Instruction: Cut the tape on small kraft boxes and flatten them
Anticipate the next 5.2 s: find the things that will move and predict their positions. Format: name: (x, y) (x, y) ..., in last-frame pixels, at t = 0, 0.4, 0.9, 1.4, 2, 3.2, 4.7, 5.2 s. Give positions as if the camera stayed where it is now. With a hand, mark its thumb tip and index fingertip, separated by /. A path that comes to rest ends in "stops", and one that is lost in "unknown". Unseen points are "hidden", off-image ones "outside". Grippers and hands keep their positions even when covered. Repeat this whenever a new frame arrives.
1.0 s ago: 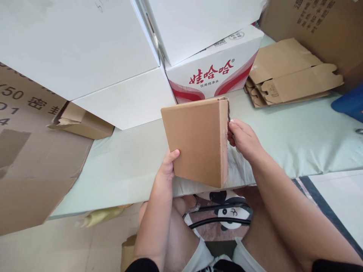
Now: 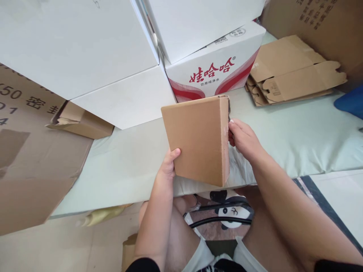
small taped kraft box: (198, 140) (198, 139) (198, 140) (198, 139) (198, 140) (196, 138) (164, 119) (166, 119)
left hand: (180, 149)/(184, 146) (181, 149)/(184, 146) (181, 149)/(184, 146) (181, 148)/(184, 146) (181, 148)/(186, 144) (179, 148)/(183, 145) (145, 142)/(160, 134) (147, 140)/(164, 129)

